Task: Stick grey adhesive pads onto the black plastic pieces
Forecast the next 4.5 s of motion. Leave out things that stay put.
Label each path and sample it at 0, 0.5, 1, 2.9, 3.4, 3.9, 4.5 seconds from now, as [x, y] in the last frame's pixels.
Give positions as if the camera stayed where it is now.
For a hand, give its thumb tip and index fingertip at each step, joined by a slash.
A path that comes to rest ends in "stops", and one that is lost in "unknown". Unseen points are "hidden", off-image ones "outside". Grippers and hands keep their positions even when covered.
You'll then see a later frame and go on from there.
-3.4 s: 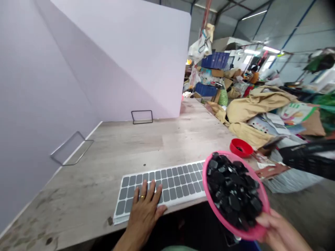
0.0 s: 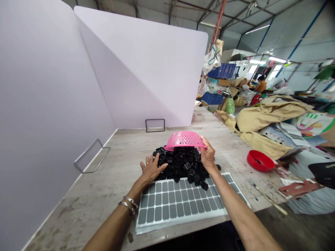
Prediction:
pink plastic basket: [186, 141] [187, 140] [190, 138] hidden [119, 179] stops
thin pick tool: [270, 199] [270, 199] [270, 199] hidden hidden [245, 186] [242, 186]
left hand: [166, 164]/[158, 154] [162, 161]/[156, 154] [164, 152]/[157, 145] unknown
right hand: [201, 145]/[200, 138] [204, 144]/[205, 136] [205, 142]/[208, 134] [261, 186]/[254, 178] [262, 188]/[259, 187] [247, 189]/[244, 191] [245, 190]/[242, 192]

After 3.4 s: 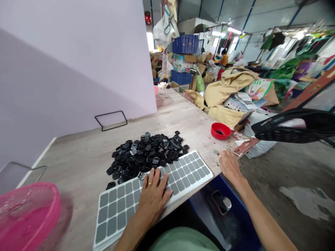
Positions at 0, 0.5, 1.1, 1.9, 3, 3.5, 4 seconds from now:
thin pick tool: hidden [205, 163] [201, 165] [186, 174] [172, 192] stops
grey adhesive pad: hidden hidden [198, 168] [184, 175] [166, 190] [165, 192] [164, 195]
left hand: [167, 190]/[167, 176] [162, 198]/[162, 183] [146, 174]/[145, 168] [138, 172]/[139, 176] [167, 199]/[169, 187] [166, 202]/[167, 188] [167, 202]/[168, 189]
right hand: [221, 157]/[219, 157] [208, 164]/[206, 166] [205, 167]/[202, 169] [191, 179]/[185, 174] [178, 192]/[172, 192] [178, 193]/[171, 192] [177, 195]/[169, 194]

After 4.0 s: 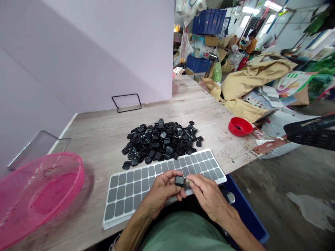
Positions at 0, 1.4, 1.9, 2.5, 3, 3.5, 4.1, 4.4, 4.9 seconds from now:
thin pick tool: [187, 182] [228, 170] hidden hidden [222, 168] [208, 172] [197, 207] [199, 209] [195, 189]
black plastic piece: [180, 181] [197, 174] hidden hidden hidden hidden hidden [181, 192] [178, 192]
black plastic piece: [126, 165] hidden hidden hidden hidden hidden [186, 185] [188, 191] [187, 188]
grey adhesive pad: [180, 181] [197, 173] hidden hidden hidden hidden hidden [181, 192] [180, 192]
grey adhesive pad: [219, 173] [219, 173] hidden hidden [218, 167] [203, 171] [188, 203] [191, 208] [188, 186]
left hand: [183, 188]/[183, 176] [204, 175]/[203, 176] unknown
right hand: [193, 183]/[184, 181] [234, 170]/[229, 172] [229, 168]/[225, 170] [225, 167]/[226, 170] [227, 170]/[222, 168] [210, 175]/[204, 171] [198, 203]/[187, 183] [201, 205]/[187, 189] [201, 192]/[192, 184]

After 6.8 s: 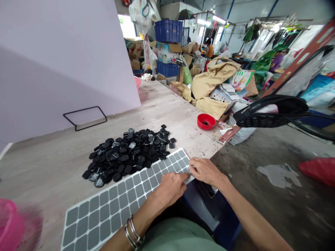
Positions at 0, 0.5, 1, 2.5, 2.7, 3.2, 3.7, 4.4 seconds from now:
thin pick tool: [192, 165] [190, 163] [185, 169] [169, 214] [173, 193] [166, 195] [168, 193] hidden
grey adhesive pad: hidden [186, 163] [182, 170] [162, 216] [167, 190] [159, 194] [159, 194] hidden
left hand: [181, 184]/[190, 180] [158, 188]/[166, 184] [8, 227]/[13, 221] [165, 202]/[164, 188] [165, 202]/[163, 189] [167, 202]/[163, 189] [167, 200]/[164, 188] [176, 190]/[182, 195]
right hand: [192, 167]/[192, 169] [190, 162]/[192, 166] [186, 170]/[186, 169] [169, 208]/[161, 199] [175, 192]/[169, 186] [171, 195]/[163, 192] [171, 193]/[164, 191] [190, 171]/[189, 173]

